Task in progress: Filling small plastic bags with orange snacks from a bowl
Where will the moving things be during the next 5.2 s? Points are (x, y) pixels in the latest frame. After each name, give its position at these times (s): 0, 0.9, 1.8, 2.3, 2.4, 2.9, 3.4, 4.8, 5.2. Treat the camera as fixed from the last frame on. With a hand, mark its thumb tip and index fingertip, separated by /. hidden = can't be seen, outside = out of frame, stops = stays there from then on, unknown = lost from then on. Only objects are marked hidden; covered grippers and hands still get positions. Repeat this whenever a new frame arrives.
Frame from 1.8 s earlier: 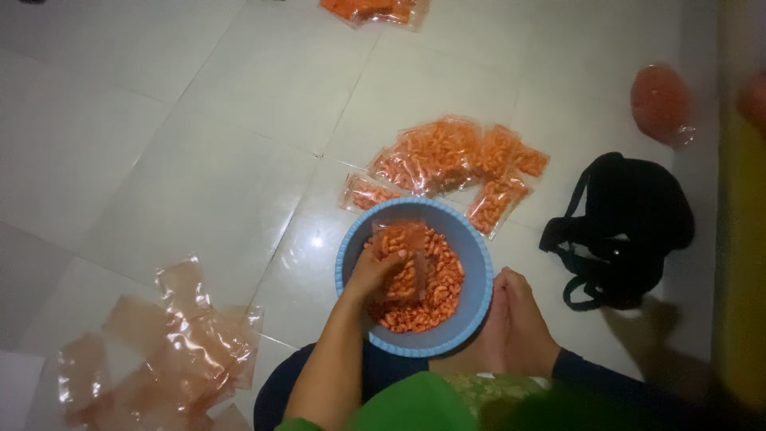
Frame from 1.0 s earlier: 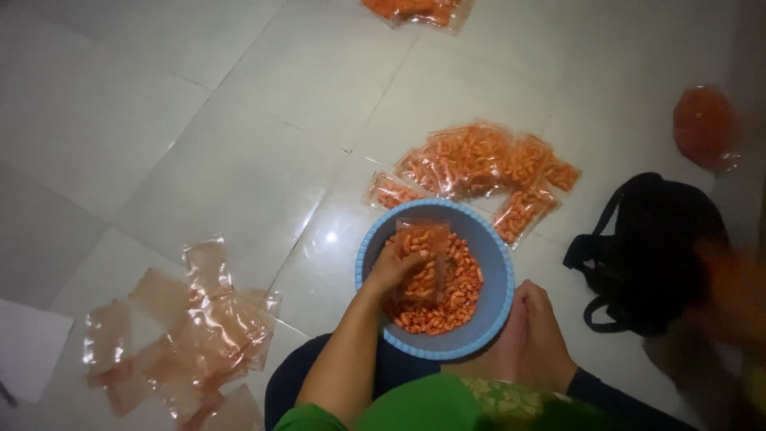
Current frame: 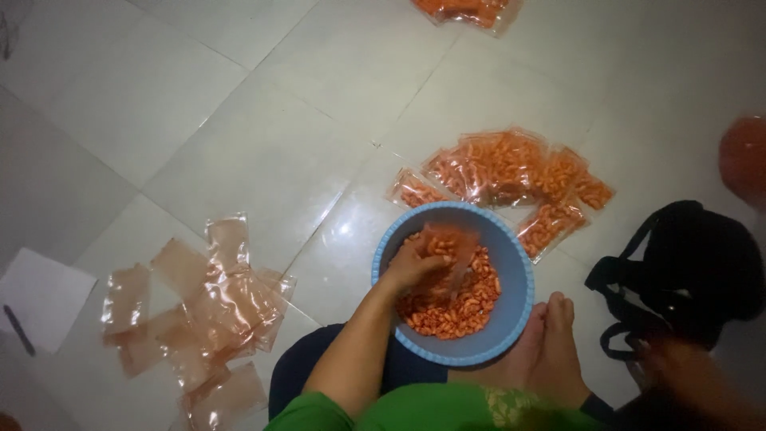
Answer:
small clear plastic bag of orange snacks: (444, 260) (431, 244) (433, 249) (438, 253) (432, 252) (441, 259) (442, 266) (441, 272) (440, 276)
left hand: (448, 258)/(446, 238) (431, 231)/(426, 214) (440, 242)/(430, 232) (446, 254)/(438, 244) (448, 252)/(437, 243) (457, 262)/(441, 248) (462, 263)/(452, 253) (467, 271)/(461, 241) (458, 275)/(453, 255)
right hand: (554, 299)/(552, 327) (446, 317)/(447, 310) (490, 254)/(493, 243) (490, 217)/(493, 206) (488, 233)/(491, 223) (468, 222)/(478, 200) (463, 251)/(464, 242) (453, 258)/(462, 248) (455, 268)/(459, 255)

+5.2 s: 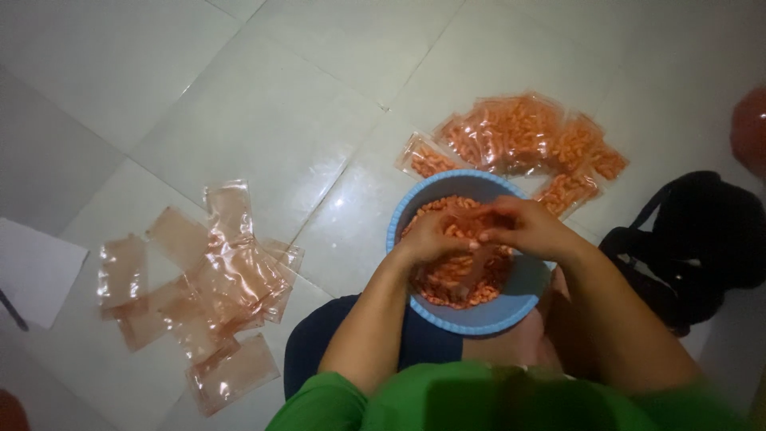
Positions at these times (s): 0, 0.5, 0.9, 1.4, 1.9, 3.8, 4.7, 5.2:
small clear plastic bag of orange snacks: (462, 249) (463, 251) (464, 250) (465, 244) (475, 234) (463, 242) (451, 245) (452, 248)
left hand: (484, 247)/(475, 227) (483, 246)/(482, 217) (480, 250)/(479, 220) (490, 238)/(483, 222) (484, 244)/(478, 225) (478, 238)/(462, 228) (455, 210)/(452, 209) (458, 212)/(453, 208)
right hand: (479, 240)/(482, 227) (481, 239)/(481, 228) (480, 242)/(477, 232) (482, 229)/(493, 227) (495, 217)/(502, 218) (537, 59)/(529, 55) (460, 212)/(464, 211) (464, 208)/(468, 212)

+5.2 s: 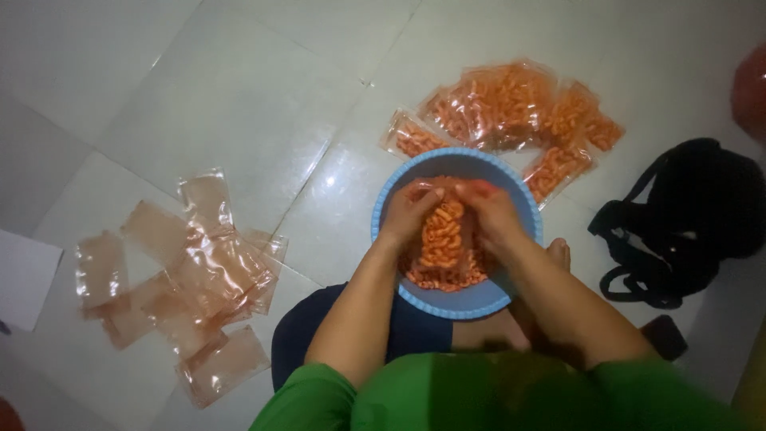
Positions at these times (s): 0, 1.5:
left hand: (447, 190)/(442, 186) (430, 184)/(421, 192)

